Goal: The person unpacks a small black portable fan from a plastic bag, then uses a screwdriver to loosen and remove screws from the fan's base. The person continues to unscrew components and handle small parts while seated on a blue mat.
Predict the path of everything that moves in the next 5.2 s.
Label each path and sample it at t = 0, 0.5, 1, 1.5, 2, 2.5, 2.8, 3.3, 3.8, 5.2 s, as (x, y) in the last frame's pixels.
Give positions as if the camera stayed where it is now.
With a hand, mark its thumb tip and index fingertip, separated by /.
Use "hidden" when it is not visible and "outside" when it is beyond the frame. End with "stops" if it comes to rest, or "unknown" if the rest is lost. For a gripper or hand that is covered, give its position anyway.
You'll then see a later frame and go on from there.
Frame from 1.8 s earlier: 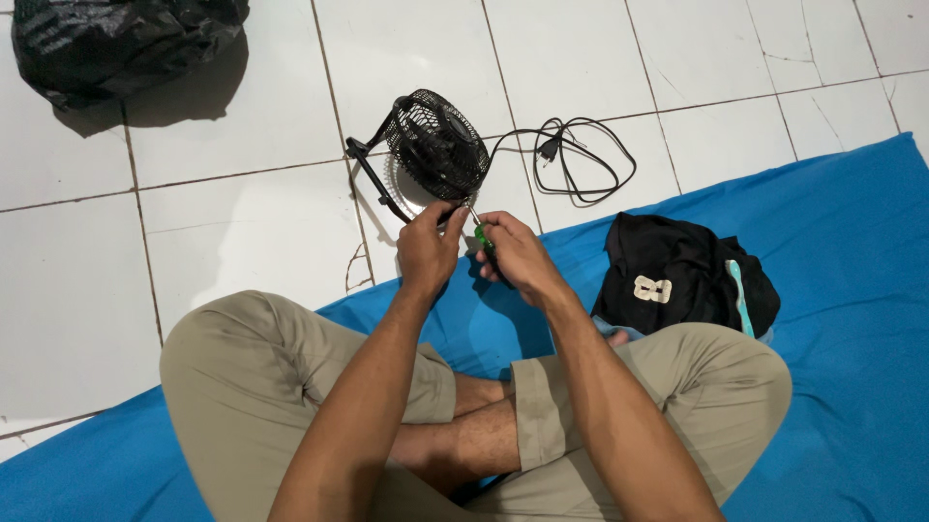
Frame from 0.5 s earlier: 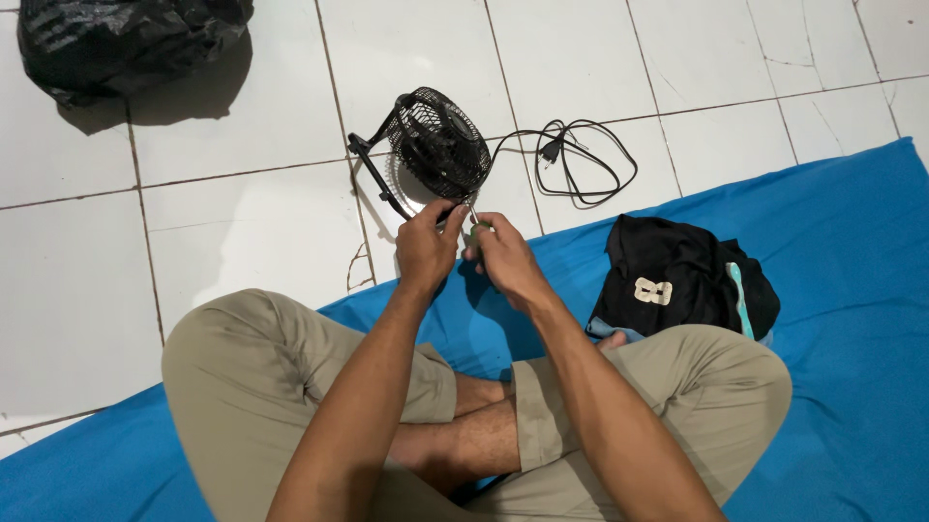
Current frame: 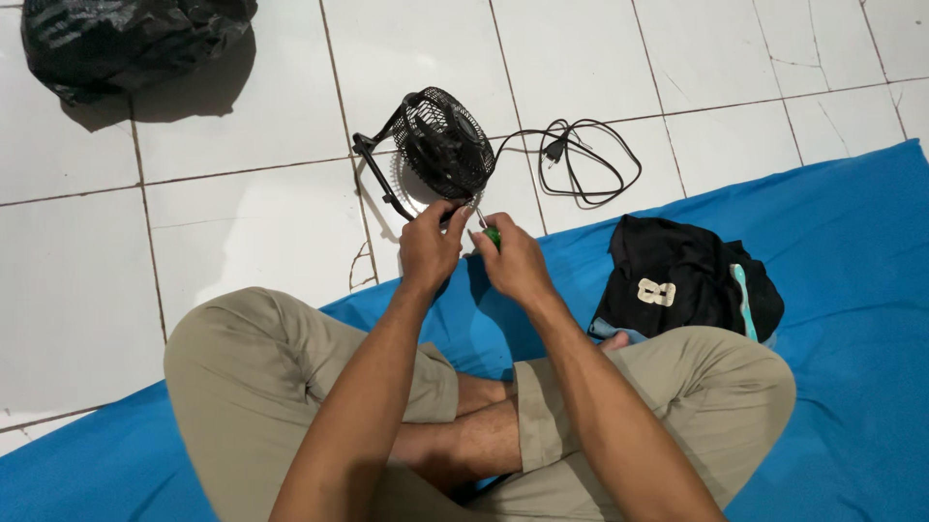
green and black screwdriver: (492, 235) (500, 211) (501, 209) (508, 221) (496, 236) (494, 235) (492, 239) (491, 238) (493, 239) (508, 237)
right hand: (476, 234)/(486, 224) (479, 203)/(476, 215) (479, 204)/(483, 205) (485, 227)/(507, 204) (490, 242)/(488, 217) (489, 241)/(485, 216) (490, 234)/(481, 215) (491, 236)/(483, 223) (489, 228)/(488, 226) (485, 234)/(510, 223)

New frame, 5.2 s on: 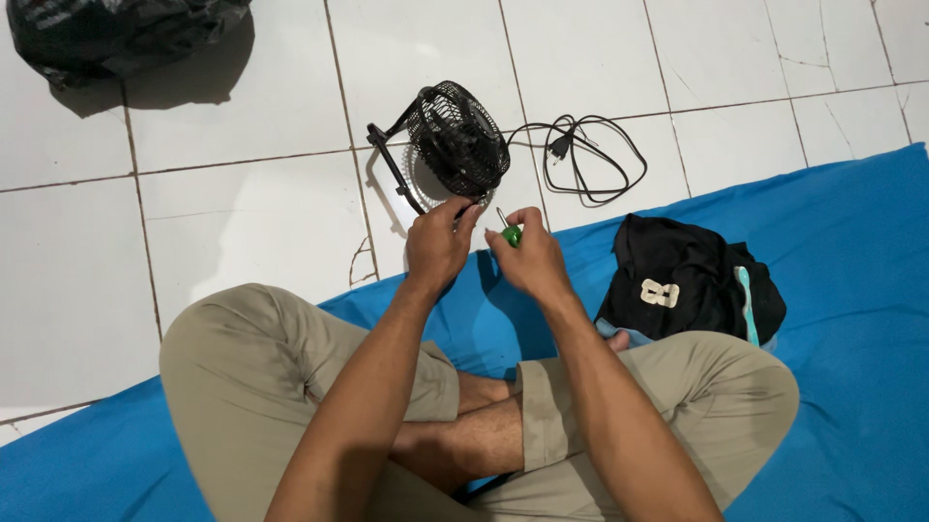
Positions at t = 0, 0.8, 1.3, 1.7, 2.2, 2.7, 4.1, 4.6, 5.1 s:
green and black screwdriver: (511, 235) (517, 212) stops
right hand: (488, 232)/(513, 221) (491, 205)/(497, 211) (488, 212)/(500, 215) (489, 210)/(499, 214) (490, 208)/(494, 217) stops

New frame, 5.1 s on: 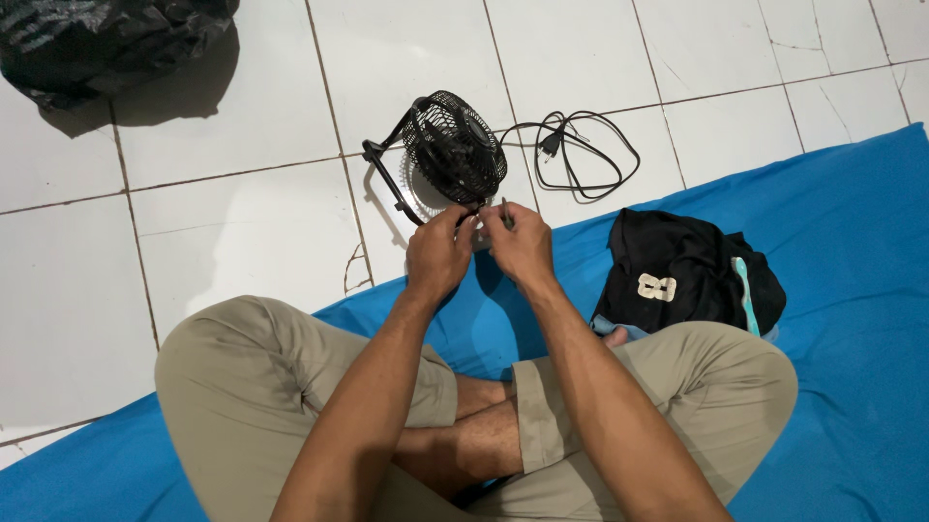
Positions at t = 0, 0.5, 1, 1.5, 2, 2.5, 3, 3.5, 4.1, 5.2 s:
green and black screwdriver: (507, 218) (508, 218) (506, 217) (508, 219) (510, 219) (517, 224) (531, 237) (532, 230) hidden (540, 232)
left hand: (472, 219)/(469, 213) (472, 219)/(469, 213) (473, 219)/(470, 214) (471, 219)/(470, 213) (470, 217)/(470, 209) (472, 214)/(469, 208) (457, 202)/(452, 194) (467, 205)/(441, 197) (465, 205)/(438, 202) (467, 201)/(429, 204)
right hand: (481, 210)/(483, 221) (482, 211)/(487, 221) (483, 210)/(486, 221) (483, 212)/(484, 219) (478, 211)/(483, 218) (481, 218)/(495, 223) (507, 239)/(525, 220) (518, 237)/(544, 205) (477, 184)/(502, 161) (477, 175)/(500, 157)

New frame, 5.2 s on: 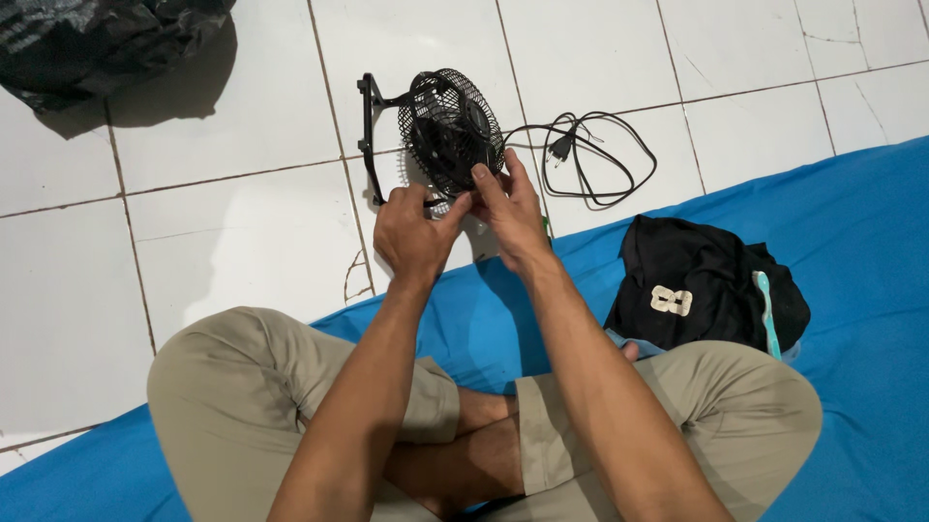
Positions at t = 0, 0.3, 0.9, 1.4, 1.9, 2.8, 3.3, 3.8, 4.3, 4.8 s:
small black knob with metal nut: hidden hidden (419, 233) (419, 233) (433, 224) (454, 216) stops
left hand: (468, 198)/(429, 201) (453, 199)/(414, 208) (375, 180)/(395, 182) (416, 237)/(411, 229) (437, 232)/(428, 224) (448, 218)/(450, 206) (453, 229)/(456, 218) (452, 222)/(457, 213) stops
right hand: (479, 170)/(504, 149) (481, 170)/(506, 149) (498, 194)/(492, 184) (432, 240)/(431, 227) (446, 230)/(439, 219) (463, 217)/(461, 209) (461, 223)/(463, 216) stops

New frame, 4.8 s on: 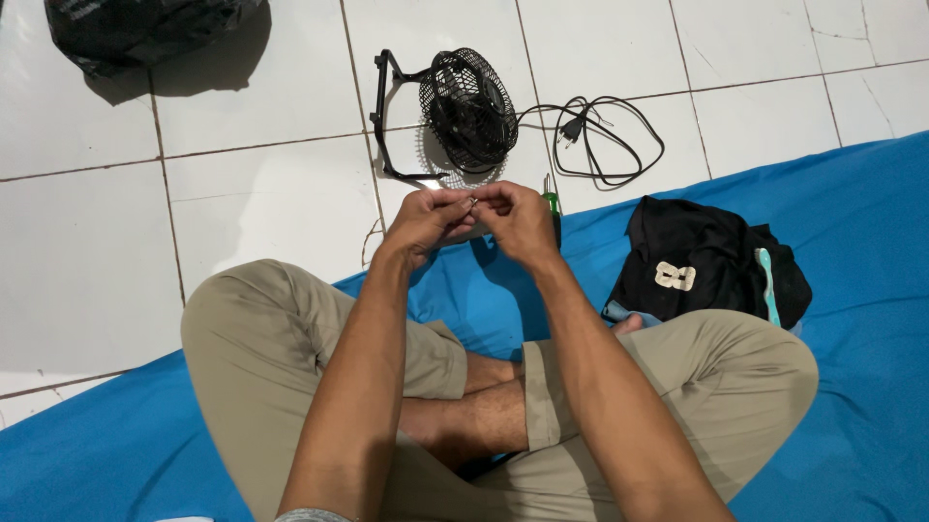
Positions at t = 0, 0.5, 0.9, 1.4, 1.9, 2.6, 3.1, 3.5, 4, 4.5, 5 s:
small black portable fan: (466, 110) (466, 110) (466, 110) (466, 110) (466, 110) (466, 110) (466, 110) (466, 110) (466, 110) (469, 117) (482, 122)
green and black screwdriver: (552, 207) (552, 207) (552, 207) (552, 207) (552, 207) (552, 207) (552, 207) (552, 207) (552, 207) (550, 207) (568, 189)
small black knob with metal nut: (473, 200) (465, 194) (467, 190) (480, 190) (480, 194) (478, 188) (472, 192) (457, 205) (440, 220) stops
left hand: (467, 202)/(472, 197) (460, 196)/(466, 190) (457, 192)/(465, 184) (472, 196)/(475, 185) (469, 197)/(477, 186) (472, 189)/(475, 180) (474, 194)/(473, 180) (436, 199)/(432, 194) (422, 194)/(413, 190) (478, 140)/(403, 111) (504, 152)/(442, 79)
right hand: (480, 206)/(478, 194) (492, 237)/(493, 227) (485, 209)/(490, 197) (494, 188)/(497, 184) (493, 190)/(489, 193) (489, 194)/(481, 189) (483, 199)/(478, 192) (474, 212)/(473, 202) (490, 208)/(493, 203) (532, 229)/(562, 199) (553, 202)/(579, 183)

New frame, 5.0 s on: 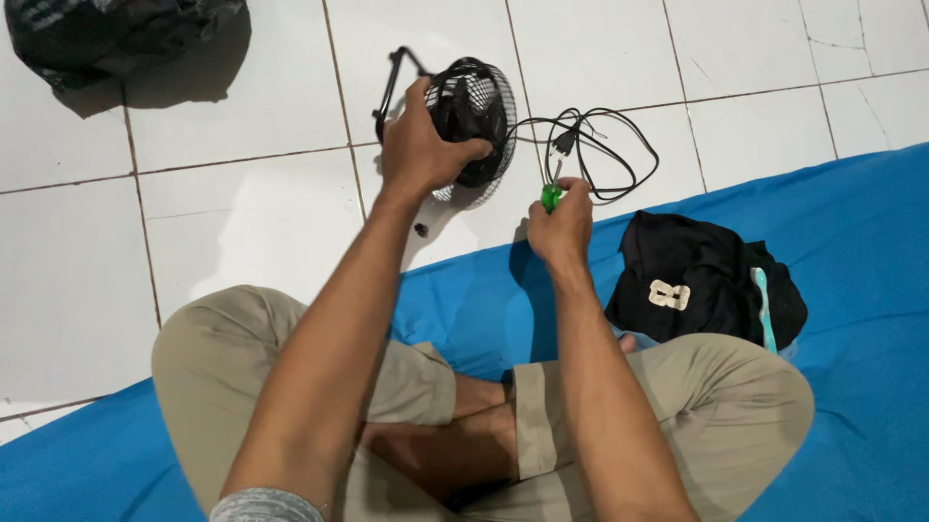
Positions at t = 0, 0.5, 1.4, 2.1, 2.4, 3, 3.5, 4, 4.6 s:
small black portable fan: (464, 123) (493, 123) (478, 103) (452, 96) stops
green and black screwdriver: (550, 197) (587, 177) (534, 188) (507, 191) (504, 184) (493, 169) (492, 174) (491, 167) (493, 165)
left hand: (487, 154)/(423, 79) (450, 139)/(496, 70) (487, 149)/(526, 92) (432, 181)/(422, 156) (474, 170)/(478, 170) (479, 168)/(483, 169) stops
right hand: (539, 203)/(566, 183) (563, 187)/(583, 167) (519, 203)/(516, 176) (496, 203)/(497, 193) (502, 195)/(501, 194) (504, 193)/(500, 199) (514, 186)/(495, 199) (505, 188)/(494, 192) (496, 195)/(510, 179)

